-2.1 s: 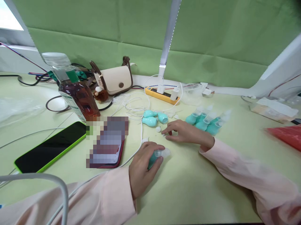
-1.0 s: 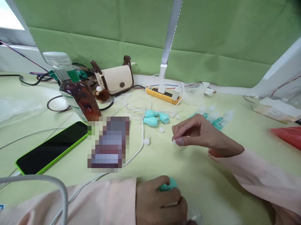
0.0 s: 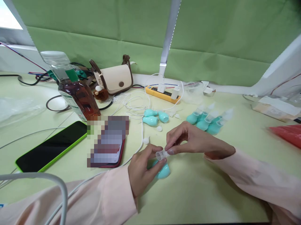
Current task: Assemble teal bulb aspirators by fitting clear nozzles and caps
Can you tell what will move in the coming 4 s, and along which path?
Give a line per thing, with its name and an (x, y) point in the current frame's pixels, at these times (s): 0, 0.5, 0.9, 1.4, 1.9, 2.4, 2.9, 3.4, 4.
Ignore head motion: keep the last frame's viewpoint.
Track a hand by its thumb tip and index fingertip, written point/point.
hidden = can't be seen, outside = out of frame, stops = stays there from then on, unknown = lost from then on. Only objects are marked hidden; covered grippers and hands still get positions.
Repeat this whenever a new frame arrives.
teal rubber bulb: (162, 170) (162, 170) (162, 170) (162, 170) (161, 165) (158, 171) (154, 160) (152, 162) (155, 164)
clear plastic nozzle tube: (161, 155) (158, 151) (157, 150) (156, 148) (174, 131) (171, 146) (169, 138) (166, 151) (169, 158)
small white valve plug: (166, 153) hidden hidden hidden (171, 127) (174, 143) hidden hidden hidden
left hand: (165, 159)/(162, 153) (163, 156)/(159, 150) (161, 154)/(156, 149) (160, 152)/(157, 148) (160, 170)/(168, 159) (171, 177)/(160, 161) (161, 162)/(161, 162) (165, 164)/(158, 168) (165, 166)/(158, 171)
right hand: (168, 154)/(164, 153) (169, 155)/(160, 151) (164, 154)/(157, 146) (162, 153)/(155, 147) (175, 139)/(171, 128) (176, 153)/(168, 144) (172, 144)/(164, 134) (170, 160)/(162, 150) (173, 166)/(166, 161)

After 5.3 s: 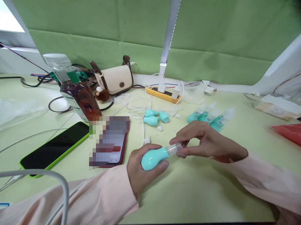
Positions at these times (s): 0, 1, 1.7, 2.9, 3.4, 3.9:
teal rubber bulb: (153, 159) (153, 159) (153, 155) (150, 156) (147, 153) (145, 151)
clear plastic nozzle tube: (174, 149) (170, 151) (169, 151) (167, 153) (164, 149) (161, 147)
white cone tip cap: (159, 129) (159, 129) (159, 129) (166, 127) (174, 145) (169, 143)
left hand: (166, 162)/(161, 152) (166, 159)/(162, 150) (164, 159)/(163, 148) (166, 158)/(164, 152) (163, 150)/(161, 148) (161, 150)/(158, 147)
right hand: (180, 157)/(169, 150) (172, 157)/(164, 155) (172, 119)/(169, 113) (167, 128)/(163, 127) (179, 146)/(179, 140) (175, 146)/(173, 140)

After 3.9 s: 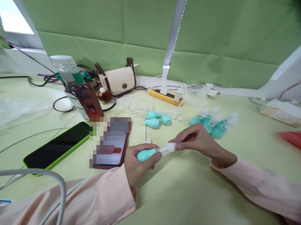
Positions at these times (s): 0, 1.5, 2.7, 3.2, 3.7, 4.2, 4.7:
teal rubber bulb: (146, 154) (148, 161) (151, 165) (158, 164) (158, 166) (197, 157) hidden
clear plastic nozzle tube: (163, 150) (164, 154) (163, 160) (174, 161) (171, 160) (206, 147) (211, 141)
white cone tip cap: (171, 147) (172, 151) (171, 158) (184, 159) (182, 157) (215, 140) (224, 130)
left hand: (162, 153)/(159, 150) (164, 161)/(161, 153) (167, 166)/(163, 160) (171, 171)/(168, 156) (171, 170)/(169, 164) (169, 171)/(174, 158) (164, 169)/(173, 167)
right hand: (176, 150)/(175, 144) (177, 156)/(178, 150) (174, 163)/(168, 161) (186, 167)/(177, 158) (180, 164)/(174, 160) (211, 145)/(214, 149) unknown

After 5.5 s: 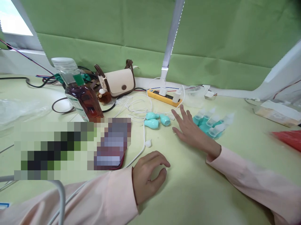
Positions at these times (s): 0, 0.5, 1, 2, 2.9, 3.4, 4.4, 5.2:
clear plastic nozzle tube: (173, 117) (174, 116) (175, 116) (161, 161) (160, 155) (160, 154) (161, 157) (164, 159)
left hand: (163, 170)/(172, 170) (163, 170)/(171, 171) (163, 165)/(169, 162) (164, 164)/(165, 159) (165, 160)/(162, 153) (166, 157)/(161, 151) (164, 161)/(165, 155) (165, 163)/(166, 157)
right hand: (175, 127)/(172, 111) (173, 123)/(171, 114) (176, 120)/(177, 116) (169, 127)/(167, 127) (171, 159)/(166, 153) (168, 157)/(162, 154) (166, 162)/(156, 155) (168, 168)/(155, 154)

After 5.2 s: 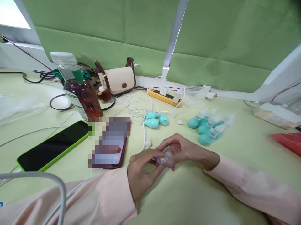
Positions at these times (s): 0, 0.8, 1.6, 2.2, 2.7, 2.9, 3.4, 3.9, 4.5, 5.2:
teal rubber bulb: (164, 119) (164, 119) (177, 144) (177, 143) (178, 150) (172, 149) (172, 150) (170, 153) (153, 163) (150, 161)
clear plastic nozzle tube: (164, 159) (159, 155) (155, 149) (159, 152) (158, 154) (155, 153) (156, 155) (154, 151) (158, 149) (165, 152)
small white valve plug: (167, 154) (164, 154) (154, 149) (155, 150) (156, 153) (156, 152) (158, 154) (157, 149) (162, 153) (167, 157)
white cone tip cap: (180, 122) (180, 122) (180, 122) (180, 122) (180, 122) (180, 122) (180, 122) (180, 122) (177, 131) (174, 146)
left hand: (166, 163)/(167, 157) (161, 158)/(163, 153) (159, 151)/(158, 144) (161, 154)/(162, 149) (163, 157)/(162, 152) (162, 156)/(161, 151) (163, 158)/(162, 154) (164, 157)/(161, 149) (160, 153)/(164, 154) (165, 158)/(165, 153)
right hand: (168, 168)/(155, 154) (168, 130)/(163, 118) (186, 143)/(177, 137) (177, 151)/(171, 141) (172, 153)/(169, 149) (169, 154)/(166, 149) (166, 160)/(167, 149) (170, 164)/(163, 141) (182, 126)/(178, 125) (176, 152)/(173, 150)

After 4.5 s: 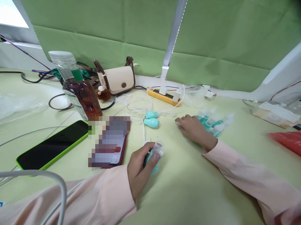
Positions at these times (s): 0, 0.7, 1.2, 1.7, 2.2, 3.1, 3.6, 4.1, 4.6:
teal rubber bulb: (153, 162) (150, 160) (150, 162) (151, 167) (150, 167) (153, 170) (192, 136) (195, 131) (199, 128)
clear plastic nozzle tube: (158, 149) (164, 152) (164, 155) (165, 161) (162, 159) (166, 161) (200, 130) (202, 123) (205, 123)
small white valve plug: (161, 153) (167, 156) hidden hidden hidden (168, 164) (200, 133) (201, 126) (203, 125)
white cone tip cap: (177, 131) (173, 145) (175, 154) (174, 159) (172, 157) (173, 155) (205, 126) (208, 118) (208, 119)
left hand: (160, 153)/(163, 153) (165, 157)/(165, 152) (167, 160)/(167, 153) (168, 166)/(168, 158) (166, 165)/(168, 157) (162, 153)/(165, 163) (159, 157)/(165, 156) (163, 169)/(166, 178) (162, 167)/(169, 154)
right hand: (182, 125)/(178, 124) (176, 151)/(173, 149) (178, 159)/(166, 152) (176, 165)/(176, 166) (173, 166)/(162, 160) (180, 158)/(175, 154) (204, 126)/(205, 129) (207, 116)/(210, 119) (158, 134)/(150, 118)

